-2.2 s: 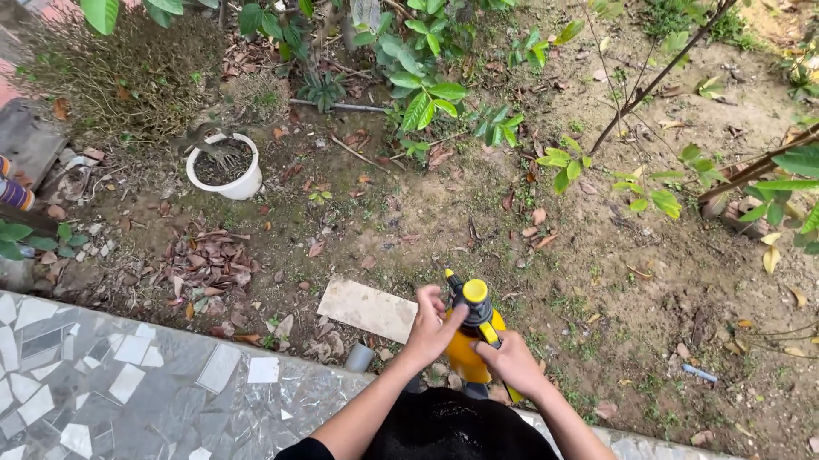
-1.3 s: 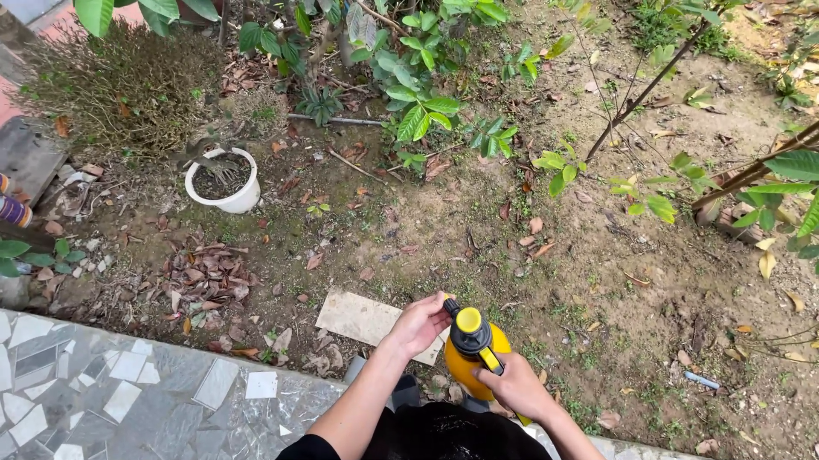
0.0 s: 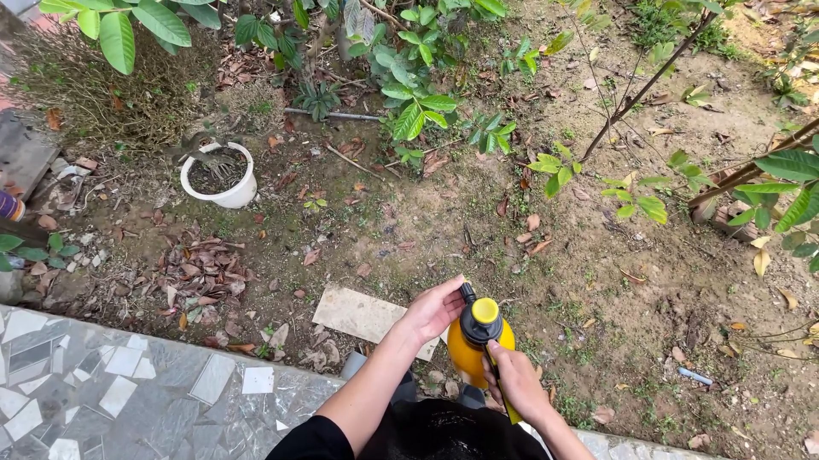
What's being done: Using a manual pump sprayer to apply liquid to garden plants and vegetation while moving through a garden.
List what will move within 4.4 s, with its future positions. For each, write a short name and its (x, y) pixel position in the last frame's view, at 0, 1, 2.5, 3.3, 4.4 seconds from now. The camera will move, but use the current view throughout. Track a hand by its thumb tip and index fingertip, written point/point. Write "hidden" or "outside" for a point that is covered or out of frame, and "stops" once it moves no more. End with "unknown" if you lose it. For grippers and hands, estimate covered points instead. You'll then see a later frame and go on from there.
yellow pump sprayer: (481, 342) (492, 321) (490, 325) (494, 323) (467, 308)
left hand: (463, 279)/(467, 280) (437, 304)/(442, 312) (439, 312)/(441, 319) (441, 312)/(443, 319) (483, 310)/(480, 332)
right hand: (492, 341)/(489, 374) (507, 318)/(497, 350) (505, 321)/(497, 351) (508, 319)/(500, 348) (463, 276)/(437, 321)

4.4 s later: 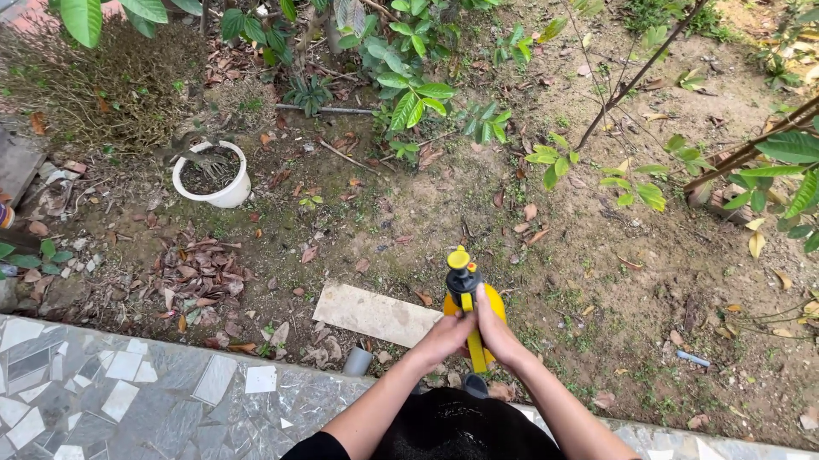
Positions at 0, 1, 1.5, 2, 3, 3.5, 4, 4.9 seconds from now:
yellow pump sprayer: (471, 307) (379, 314) (355, 251) (360, 259) (388, 257) (390, 294) (382, 291) (357, 256)
left hand: (487, 308)/(485, 330) (387, 287)/(390, 320) (361, 240)/(363, 270) (362, 251)/(364, 276) (385, 239)/(392, 268) (384, 280)/(395, 306) (377, 278)/(385, 305) (356, 248)/(358, 273)
right hand: (467, 276)/(442, 322) (427, 324)/(423, 334) (426, 330)/(423, 341) (428, 331)/(426, 340) (520, 339)/(511, 337) (517, 347)/(506, 348) (493, 337)/(488, 342) (452, 334)/(447, 342)

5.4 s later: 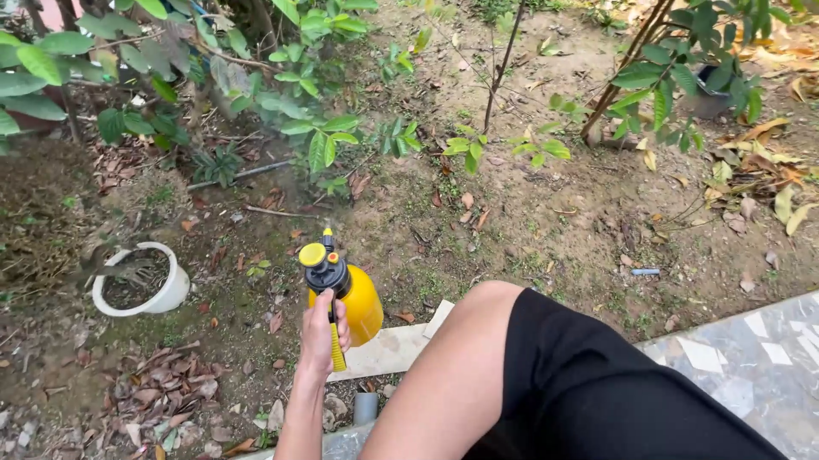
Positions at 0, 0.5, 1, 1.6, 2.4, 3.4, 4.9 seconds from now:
yellow pump sprayer: (342, 298) (344, 301) (345, 306) (346, 319) (364, 308) stops
left hand: (331, 294)/(343, 319) (334, 294)/(347, 321) (337, 294)/(350, 321) (343, 306)/(352, 332) (361, 293)/(370, 319) (365, 290)/(373, 316) (366, 296)/(374, 324)

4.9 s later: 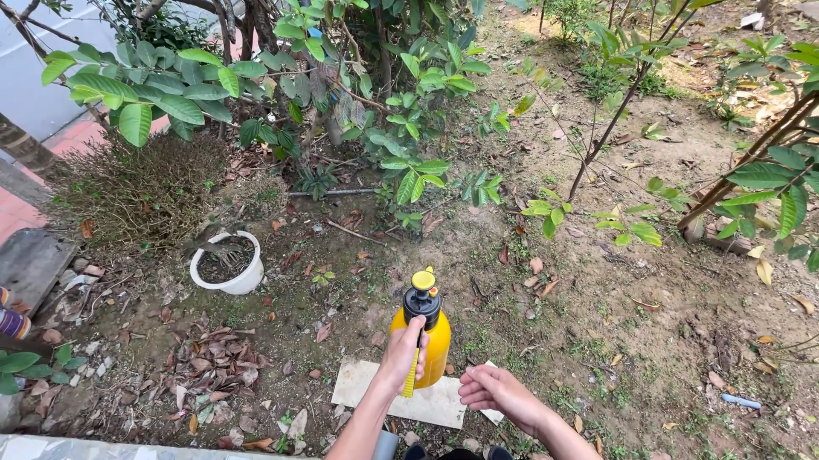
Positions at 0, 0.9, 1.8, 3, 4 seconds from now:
right hand: (471, 369)/(460, 384) (458, 344)/(449, 352) (457, 358)/(449, 372) (465, 359)/(454, 369) (474, 348)/(464, 359)

